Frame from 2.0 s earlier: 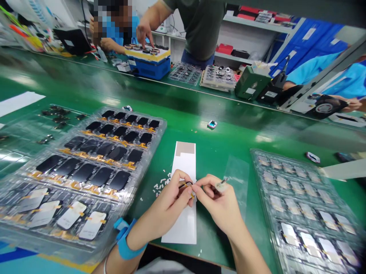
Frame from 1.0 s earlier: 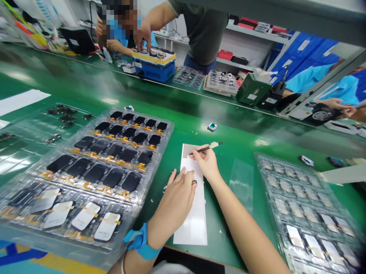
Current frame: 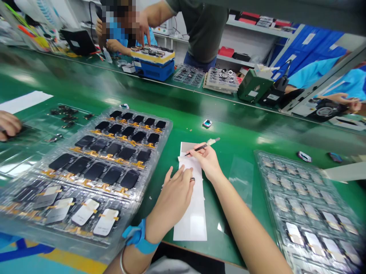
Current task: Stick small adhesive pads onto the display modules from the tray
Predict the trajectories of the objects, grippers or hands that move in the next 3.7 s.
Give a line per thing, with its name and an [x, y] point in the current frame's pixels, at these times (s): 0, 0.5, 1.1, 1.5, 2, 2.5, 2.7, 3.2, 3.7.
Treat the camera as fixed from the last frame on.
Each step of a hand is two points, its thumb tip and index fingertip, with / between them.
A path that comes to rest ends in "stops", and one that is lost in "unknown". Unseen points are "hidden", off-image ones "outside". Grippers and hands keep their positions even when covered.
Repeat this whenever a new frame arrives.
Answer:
black tweezers with taped end: [202, 147] [241, 183] [240, 194] [241, 195] [241, 195] [241, 195] [241, 195] [255, 203] [235, 189]
display module with orange flex cable: [191, 180] [194, 182] [198, 184] [198, 185] [199, 185] [199, 185] [199, 185] [190, 183] [195, 188]
small grey-brown adhesive pad: [182, 156] [199, 178] [200, 183] [201, 183] [200, 184] [201, 184] [201, 184] hidden hidden
left hand: [192, 180]/[195, 181] [193, 174]/[195, 176] [199, 176]/[201, 179] [198, 177]/[201, 180] [201, 180]/[201, 180] [199, 178]/[201, 180] [199, 178]/[201, 180] stops
right hand: [189, 148]/[195, 148] [221, 175]/[224, 177] [224, 185]/[227, 189] [224, 185]/[228, 189] [225, 186]/[227, 190] [224, 186]/[226, 190] [224, 186]/[226, 190] [237, 190]/[243, 193] [217, 190]/[217, 185]

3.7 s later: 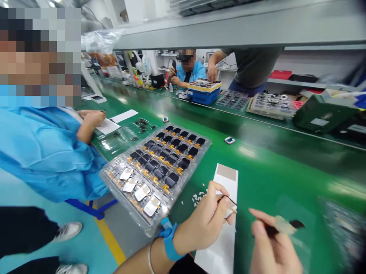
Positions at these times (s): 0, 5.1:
display module with orange flex cable: [136, 154] [219, 207]
left hand: [232, 199]/[228, 202] [228, 210]/[223, 212]

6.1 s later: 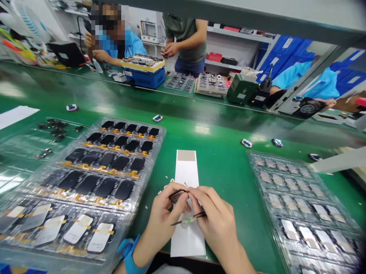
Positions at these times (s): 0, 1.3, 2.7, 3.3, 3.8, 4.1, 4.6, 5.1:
black tweezers with taped end: [192, 218] [206, 182] [204, 189] [203, 181] [209, 153] [211, 153] [212, 154] [214, 154]
display module with orange flex cable: [178, 196] [178, 196] [178, 195] [179, 194] [185, 189] stops
left hand: [188, 192]/[190, 194] [182, 192]/[180, 192] [182, 191]/[181, 191] [182, 190]/[182, 193] [187, 191]/[191, 190] stops
right hand: [195, 199]/[188, 191] [186, 188]/[188, 198] [182, 190]/[189, 199] [190, 181]/[190, 189] [195, 153]/[201, 154] [199, 154]/[204, 154] [199, 154]/[203, 155] [202, 154]/[207, 153]

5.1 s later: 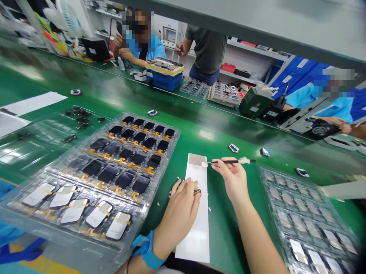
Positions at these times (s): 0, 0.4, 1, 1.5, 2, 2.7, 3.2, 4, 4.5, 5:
black tweezers with taped end: [230, 162] [251, 206] [246, 212] [245, 212] [245, 213] [252, 218] [251, 220] [235, 215] [246, 224] [235, 222]
display module with orange flex cable: [196, 193] [197, 195] [202, 197] [202, 198] [200, 199] [193, 210] [177, 216] [108, 180] [76, 163] [76, 163]
small grey-brown adhesive pad: [204, 164] [207, 191] [205, 195] [204, 195] [203, 197] [196, 207] hidden hidden hidden hidden
left hand: [197, 193]/[201, 193] [200, 187]/[200, 191] [202, 190]/[205, 190] [201, 189]/[204, 192] [200, 191]/[203, 195] [202, 209]/[196, 206] [179, 215]/[176, 219] [100, 158]/[108, 149] [167, 189]/[175, 186] [132, 166]/[146, 159]
right hand: [219, 160]/[222, 161] [230, 196]/[233, 197] [226, 202]/[231, 204] [226, 202]/[230, 204] [225, 202]/[231, 204] [229, 204]/[236, 206] [226, 205]/[235, 207] [215, 208]/[224, 208] [218, 209]/[226, 211] [211, 210]/[219, 213]

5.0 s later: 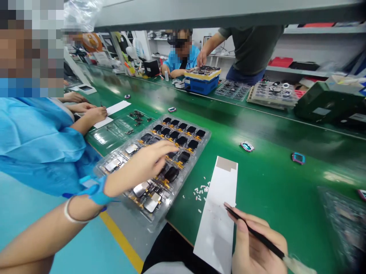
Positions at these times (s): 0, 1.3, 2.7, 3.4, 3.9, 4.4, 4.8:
black tweezers with taped end: [269, 244] [244, 247] [246, 209] [252, 210] [253, 215] [264, 188] [256, 170]
display module with orange flex cable: hidden [217, 210] [206, 201] [211, 205] [212, 206] [213, 202] [219, 195]
left hand: [167, 156]/[177, 153] [229, 209]/[229, 214] [210, 193]/[210, 196] [218, 204]/[217, 205] [218, 202]/[217, 204] [217, 199]/[217, 201] [220, 197]/[225, 197]
right hand: [237, 219]/[247, 225] [239, 216]/[234, 212] [230, 198]/[226, 194] [222, 202]/[221, 213] [222, 201]/[222, 210] [254, 181]/[241, 191] [243, 163]/[246, 167]

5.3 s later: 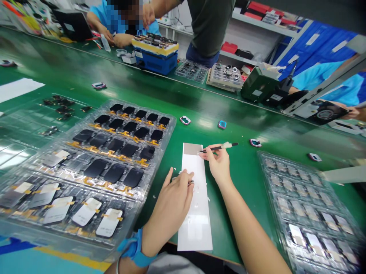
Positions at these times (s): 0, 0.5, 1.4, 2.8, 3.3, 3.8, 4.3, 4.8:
black tweezers with taped end: [218, 148] [225, 148] [249, 196] [238, 198] [239, 197] [245, 199] [241, 217] [233, 213]
display module with orange flex cable: [189, 183] [190, 181] [188, 190] [190, 189] [189, 189] [182, 185] [127, 203] [60, 163]
small grey-brown adhesive pad: [195, 154] [199, 153] [198, 185] [193, 186] [192, 187] hidden hidden hidden
left hand: [192, 185]/[196, 182] [191, 182]/[194, 183] [196, 186]/[193, 186] [188, 183]/[190, 184] [187, 183]/[189, 185] [190, 182]/[183, 185] [130, 199]/[133, 197] [72, 155]/[71, 152]
right hand: [207, 146]/[209, 147] [215, 146]/[218, 147] [226, 187]/[235, 190] [216, 188]/[224, 192] [216, 188]/[223, 192] [222, 188]/[231, 191] [209, 202]/[221, 206] [205, 197]/[221, 205]

